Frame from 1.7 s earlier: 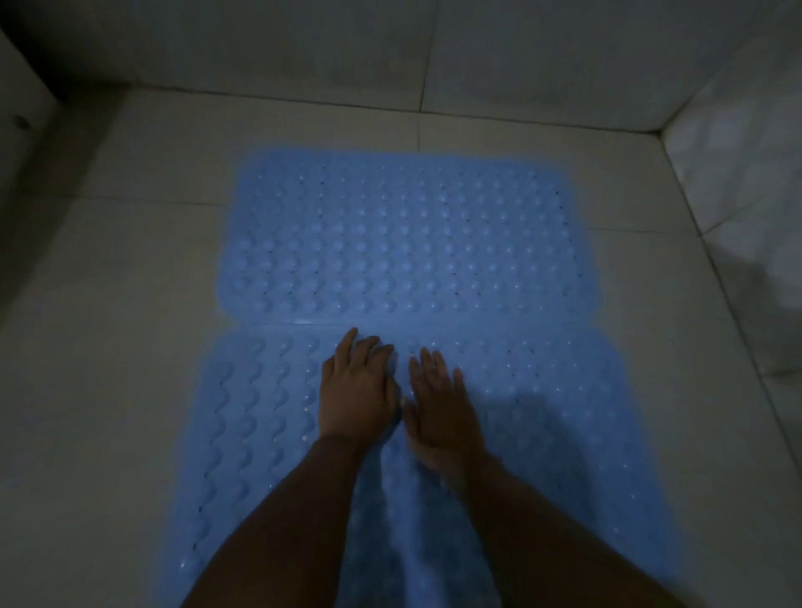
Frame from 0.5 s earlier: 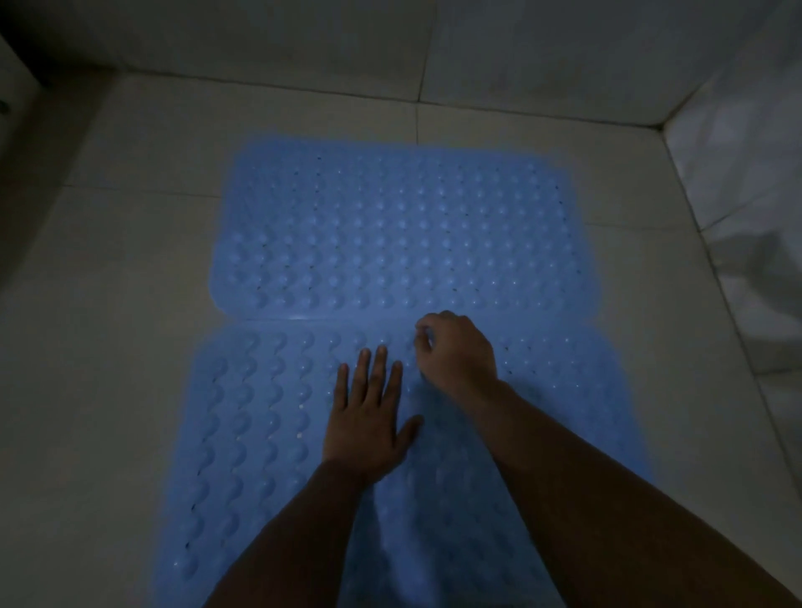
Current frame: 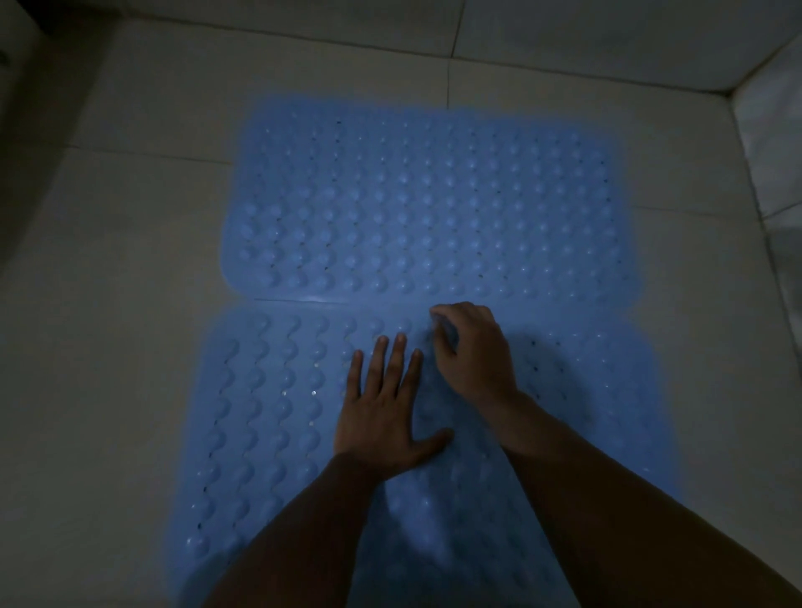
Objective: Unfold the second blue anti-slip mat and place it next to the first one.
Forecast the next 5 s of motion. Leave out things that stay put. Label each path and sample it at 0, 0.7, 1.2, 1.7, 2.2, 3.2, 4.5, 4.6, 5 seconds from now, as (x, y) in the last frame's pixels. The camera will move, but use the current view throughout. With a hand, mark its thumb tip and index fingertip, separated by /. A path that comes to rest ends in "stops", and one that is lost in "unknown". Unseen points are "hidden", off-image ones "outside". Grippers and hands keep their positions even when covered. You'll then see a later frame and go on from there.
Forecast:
left hand: (447, 426)/(413, 353) (304, 379)/(302, 345) (282, 367)/(278, 330) (336, 394)/(319, 345) (335, 395)/(323, 342) (177, 356)/(172, 321) (233, 374)/(225, 349) (252, 404)/(242, 365) (282, 450)/(252, 393)
right hand: (439, 328)/(436, 313) (322, 410)/(348, 361) (316, 398)/(347, 359) (356, 320)/(354, 300) (331, 325)/(327, 299) (205, 417)/(246, 354) (300, 349)/(296, 340) (303, 351)/(299, 342) (314, 364)/(308, 356)

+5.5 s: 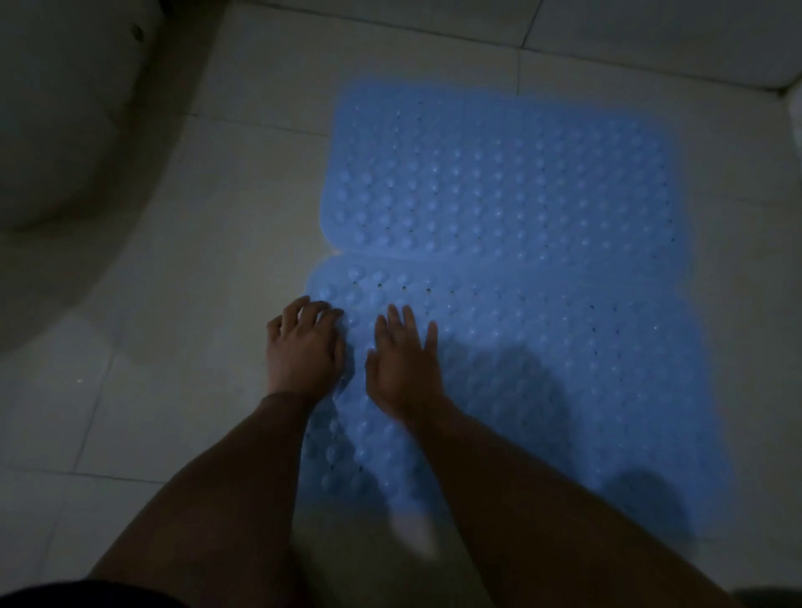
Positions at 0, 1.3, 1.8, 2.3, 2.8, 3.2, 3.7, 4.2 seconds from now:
left hand: (334, 334)/(334, 319) (501, 382)/(481, 332) (506, 381)/(486, 331) (477, 346)/(474, 316) (472, 330)/(468, 301) (562, 370)/(562, 336) (604, 398)/(581, 345) (602, 358)/(590, 339)
right hand: (372, 355)/(383, 325) (484, 285)/(474, 281) (519, 291)/(508, 284) (488, 380)/(508, 341) (493, 379)/(508, 337) (612, 310)/(594, 307) (617, 313)/(609, 312) (604, 374)/(610, 344)

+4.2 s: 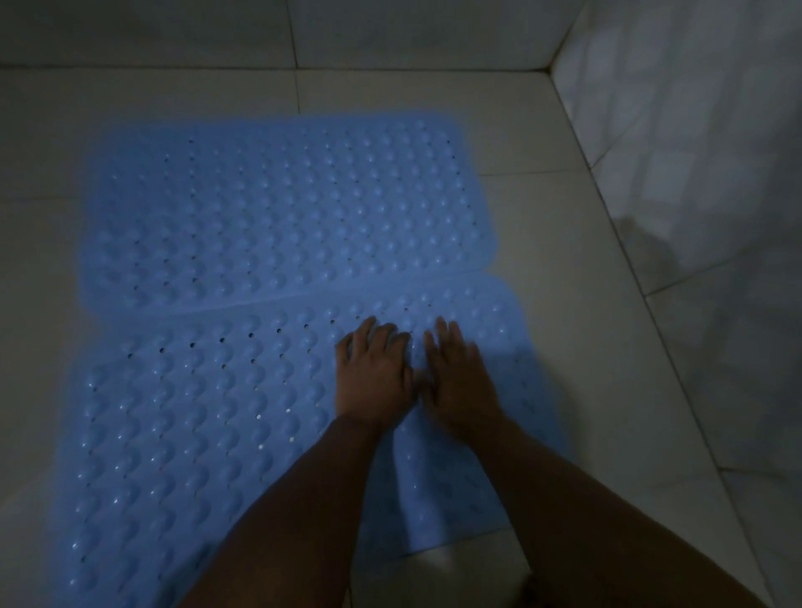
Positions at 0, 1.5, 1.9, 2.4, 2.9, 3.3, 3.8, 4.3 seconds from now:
left hand: (405, 364)/(401, 345) (508, 402)/(489, 357) (467, 355)/(467, 333) (447, 375)/(451, 347) (442, 387)/(444, 357) (445, 413)/(445, 378) (503, 476)/(485, 421) (404, 420)/(412, 397)
right hand: (420, 377)/(430, 343) (501, 319)/(500, 322) (483, 395)/(496, 355) (461, 414)/(496, 356) (481, 434)/(507, 385) (490, 418)/(503, 380) (492, 361)/(491, 351) (444, 384)/(441, 368)

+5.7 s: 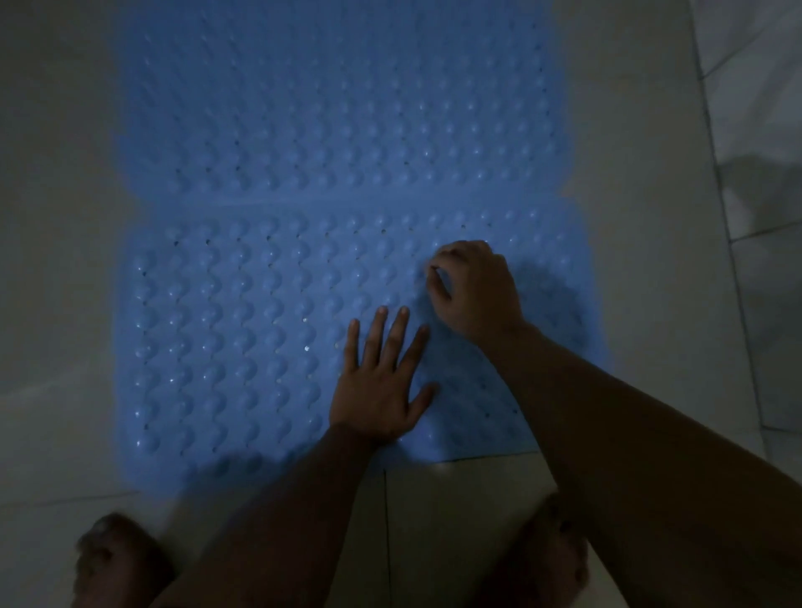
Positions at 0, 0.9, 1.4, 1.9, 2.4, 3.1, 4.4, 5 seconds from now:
left hand: (432, 382)/(416, 326) (244, 351)/(244, 316) (240, 355)/(242, 320) (293, 380)/(267, 325) (299, 382)/(269, 322) (93, 373)/(95, 336) (230, 363)/(177, 309) (307, 283)/(295, 255)
right hand: (434, 274)/(436, 272) (266, 394)/(307, 333) (270, 385)/(301, 337) (296, 294)/(305, 291) (292, 304)/(290, 295) (140, 438)/(160, 364) (266, 298)/(259, 285) (353, 291)/(385, 235)

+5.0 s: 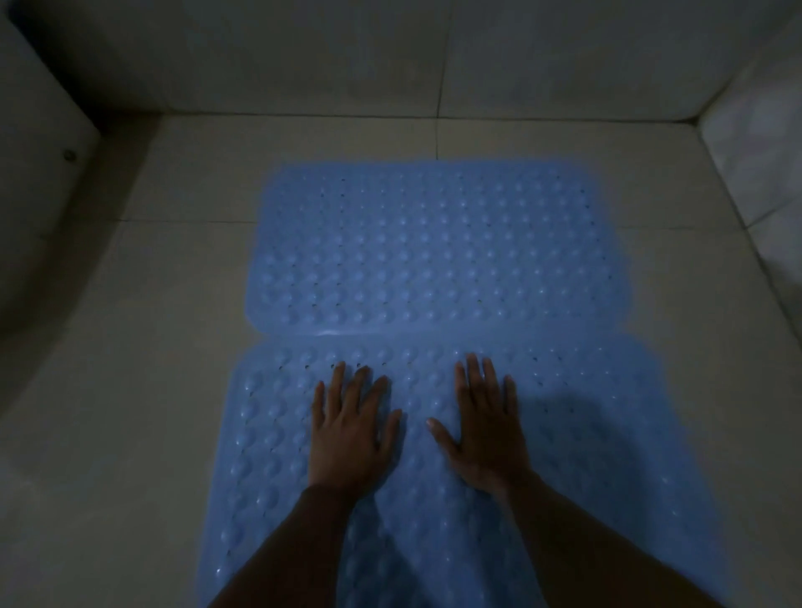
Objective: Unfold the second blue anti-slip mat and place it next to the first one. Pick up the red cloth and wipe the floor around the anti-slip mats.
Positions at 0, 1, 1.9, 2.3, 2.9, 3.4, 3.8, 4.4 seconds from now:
left hand: (394, 414)/(381, 384) (459, 419)/(431, 369) unknown
right hand: (434, 421)/(462, 368) (478, 373)/(475, 360) unknown

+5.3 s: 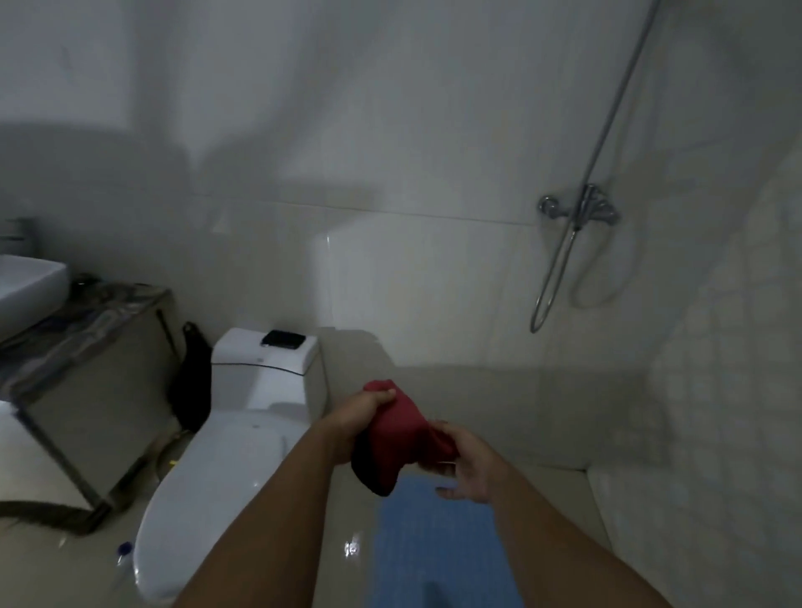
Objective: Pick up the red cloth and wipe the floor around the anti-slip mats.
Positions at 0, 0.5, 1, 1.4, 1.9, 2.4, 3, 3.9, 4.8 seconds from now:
red cloth with black trim: (395, 435) (407, 442) (390, 417) (364, 430) (359, 436) (333, 420) (380, 397) (411, 482) (339, 573)
left hand: (397, 396)/(397, 414) (375, 387)/(381, 406) (310, 366)/(317, 369) (290, 383)/(290, 370) (274, 403)/(283, 400) (278, 363)/(262, 344) (350, 355)/(358, 352) (372, 447)/(367, 444) outside
right hand: (428, 429)/(421, 443) (463, 409)/(445, 425) (463, 402)/(455, 401) (429, 423)/(442, 397) (428, 440)/(437, 429) (386, 414)/(363, 414) (389, 366)/(393, 371) (408, 468)/(403, 471) (332, 584)/(337, 583)

